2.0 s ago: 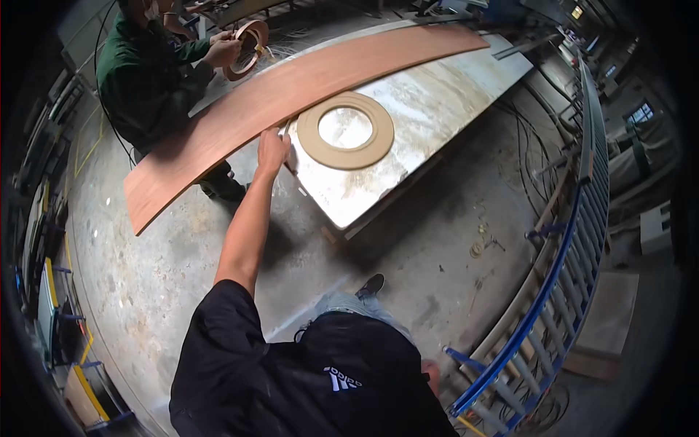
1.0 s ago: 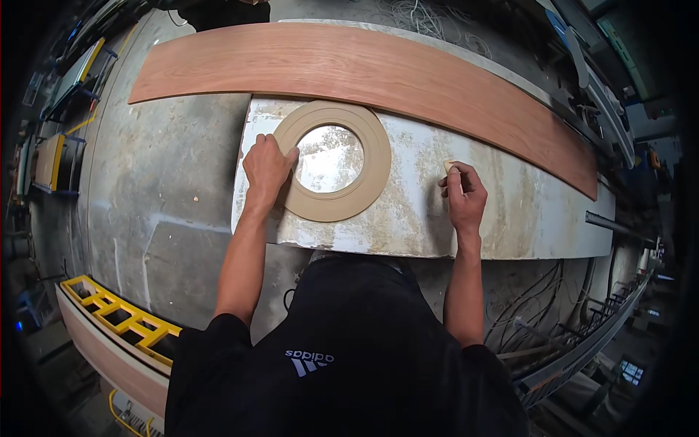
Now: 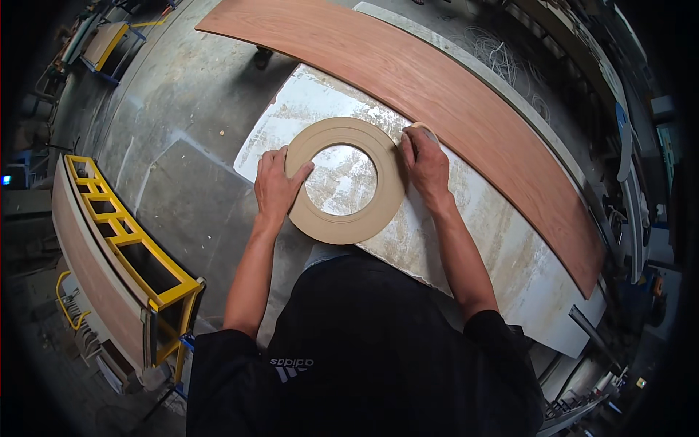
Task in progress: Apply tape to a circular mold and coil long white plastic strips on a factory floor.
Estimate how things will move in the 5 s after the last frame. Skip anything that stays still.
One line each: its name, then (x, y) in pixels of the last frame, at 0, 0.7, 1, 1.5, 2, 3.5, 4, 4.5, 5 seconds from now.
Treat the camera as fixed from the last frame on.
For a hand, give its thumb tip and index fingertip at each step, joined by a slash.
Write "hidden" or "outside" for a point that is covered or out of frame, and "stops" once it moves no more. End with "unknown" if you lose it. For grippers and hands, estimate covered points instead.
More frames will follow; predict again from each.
large tan coil of edge banding: (343, 180) (346, 182) (339, 182) (345, 185) (342, 186) (375, 186) (378, 195) (373, 199) (365, 198)
small roll of masking tape: (422, 138) (392, 128) (318, 119) (296, 136) (357, 115) (418, 145) (419, 162) (401, 165) (390, 176)
left hand: (312, 167)/(286, 148) (316, 191)/(283, 175) (300, 202)/(283, 185) (328, 203)/(284, 190) (316, 166)/(298, 138) (352, 154)/(356, 139) (358, 160)/(367, 136) (351, 155)/(358, 134) (357, 166)/(362, 132)
right hand: (403, 138)/(407, 132) (372, 147)/(379, 120) (329, 163)/(300, 133) (318, 168)/(285, 154) (340, 147)/(340, 113) (379, 123)/(421, 119) (377, 142)/(416, 136) (364, 145)/(400, 133) (388, 170)/(404, 143)

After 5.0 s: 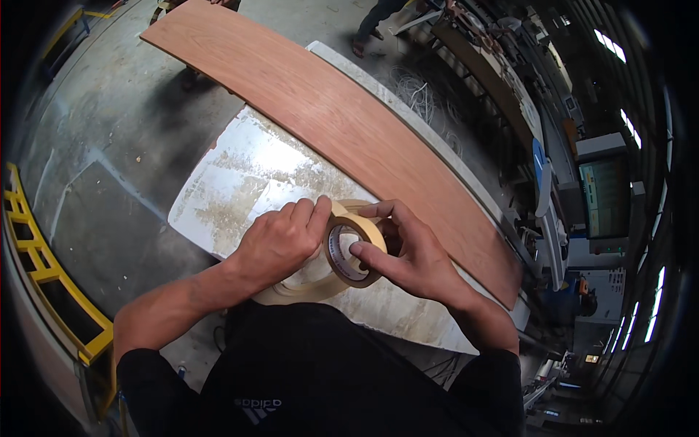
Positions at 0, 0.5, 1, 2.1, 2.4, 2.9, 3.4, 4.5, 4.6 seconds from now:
large tan coil of edge banding: (317, 262) (330, 247) (332, 246) (355, 238) (354, 228) (332, 238) (303, 233) (286, 243) (287, 243)
small roll of masking tape: (355, 250) (342, 273) (316, 255) (310, 238) (305, 186) (347, 148) (310, 248) (263, 248) (264, 248)
left hand: (311, 232)/(319, 200) (297, 238)/(313, 196) (297, 238)/(313, 196) (325, 256)/(322, 227) (310, 235)/(319, 213) (304, 219)/(304, 196) (281, 217)/(283, 171) (276, 218)/(275, 216) (278, 218)/(276, 215)
right hand: (357, 247)/(365, 215) (345, 283)/(356, 255) (303, 268)/(323, 240) (295, 216)/(293, 244) (299, 151)/(291, 160) (357, 107)/(332, 93) (318, 257)/(317, 217) (273, 225)/(276, 233) (275, 224)/(277, 232)

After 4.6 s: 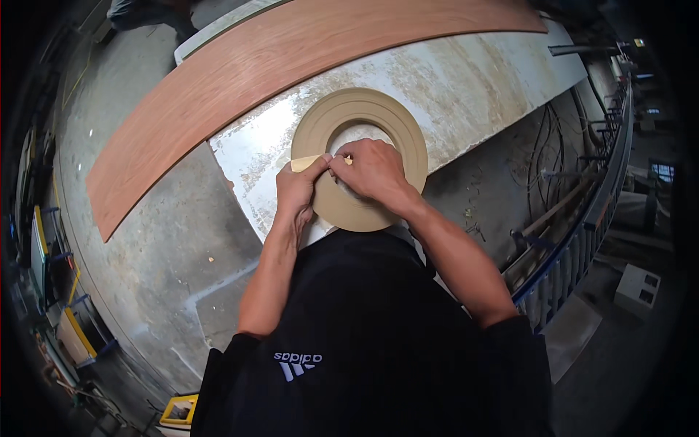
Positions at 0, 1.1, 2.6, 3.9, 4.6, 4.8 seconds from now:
large tan coil of edge banding: (358, 160) (351, 150) (360, 173) (361, 173) (373, 160) (370, 159)
small roll of masking tape: (349, 184) (445, 223) (424, 218) (434, 248) (411, 243) (409, 241)
left hand: (330, 154)/(326, 153) (343, 209)/(345, 171) (336, 256)/(346, 200) (377, 244)/(378, 205) (398, 245)/(381, 187) (394, 240)/(375, 189)
right hand: (334, 160)/(342, 162) (450, 215)/(453, 204) (416, 206)/(432, 198) (432, 257)/(436, 228) (406, 248)/(427, 202) (403, 246)/(419, 207)

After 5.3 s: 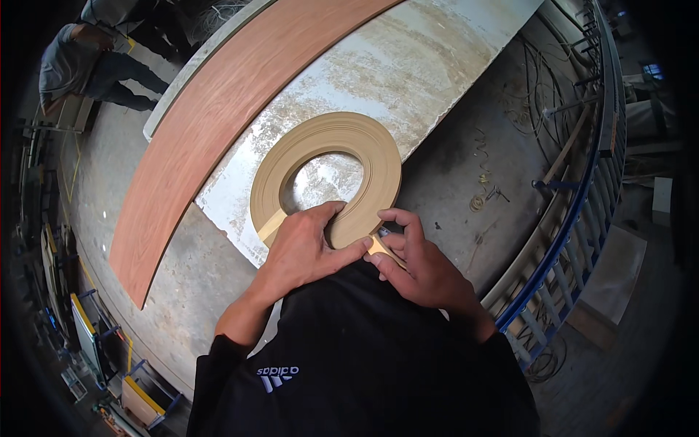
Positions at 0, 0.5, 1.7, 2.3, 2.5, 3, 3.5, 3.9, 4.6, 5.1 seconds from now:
large tan coil of edge banding: (325, 184) (328, 194) (330, 196) (333, 198) (340, 202) (345, 199) (361, 196) (360, 197) (352, 195) (348, 194)
small roll of masking tape: (386, 251) (430, 243) (406, 253) (392, 234) (398, 240) (396, 235) (393, 234) (389, 239) (405, 261) (418, 274)
left hand: (367, 242)/(342, 210) (359, 260)/(349, 223) (349, 288)/(346, 289) (372, 258)/(373, 247) (381, 256)/(379, 242) (395, 259)/(373, 230) (407, 262)/(391, 229) (400, 259)/(390, 232) (392, 241)/(394, 235) (383, 232)/(378, 232)
right hand: (375, 262)/(382, 217) (426, 270)/(429, 236) (395, 251)/(394, 249) (384, 210)/(388, 223) (384, 211)/(392, 230) (377, 212)/(391, 234) (374, 211)/(389, 236) (368, 219)/(392, 243) (392, 233)/(395, 242) (422, 241)/(418, 245)

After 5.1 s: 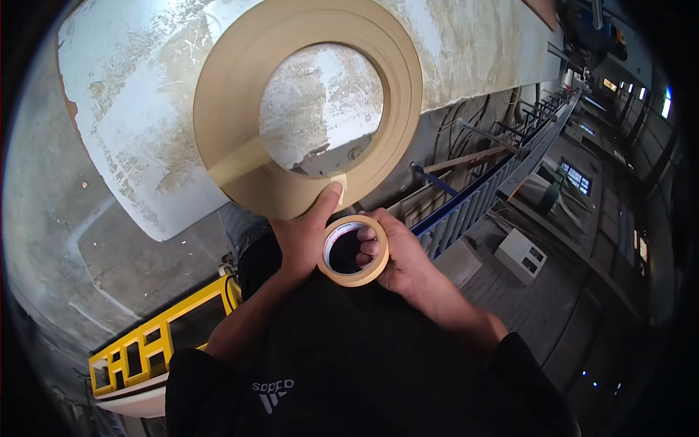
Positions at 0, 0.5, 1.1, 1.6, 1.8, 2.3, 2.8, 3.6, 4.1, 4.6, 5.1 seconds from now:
large tan coil of edge banding: (310, 107) (306, 96) (303, 94) (257, 83) (262, 55) (234, 62) (225, 64) (46, 291) hidden hidden hidden
small roll of masking tape: (353, 251) (418, 197) (403, 176) (392, 172) (396, 180) (425, 184) (418, 199) (87, 286) (30, 300) hidden hidden
left hand: (333, 184)/(321, 177) (323, 168)/(307, 152) (316, 160)/(302, 141) (226, 161)/(200, 138) (101, 252)/(56, 256) (174, 69)/(105, 59) (182, 73)/(110, 61) (132, 430)/(118, 429) (69, 345)/(67, 339) unknown
right hand: (368, 213)/(364, 216) (446, 179)/(436, 176) (428, 153)/(417, 151) (417, 152)/(406, 148) (419, 158)/(409, 155) (436, 178)/(438, 161) (398, 217)/(428, 189) (118, 337)/(102, 327) (37, 314)/(34, 298) unknown

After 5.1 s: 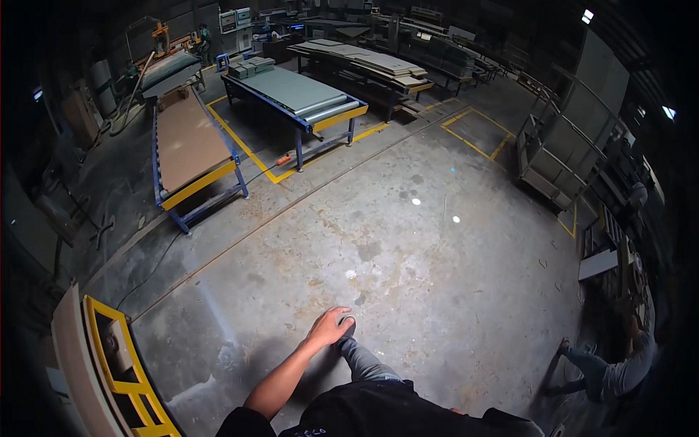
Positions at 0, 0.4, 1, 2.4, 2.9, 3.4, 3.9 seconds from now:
small roll of masking tape: (386, 318) (379, 230) (380, 123) (388, 73) hidden hidden hidden
left hand: (352, 321)/(350, 310) (339, 227)/(339, 230) (377, 126)/(377, 131) (412, 115)/(414, 122) (438, 116)/(442, 123) (461, 137)/(463, 143) (480, 156)/(480, 160)
right hand: (427, 400)/(431, 402) (378, 238)/(382, 234) (382, 125)/(382, 117) (385, 74)/(389, 72) (374, 89)/(370, 88) (414, 127)/(412, 129) (447, 172)/(444, 176)

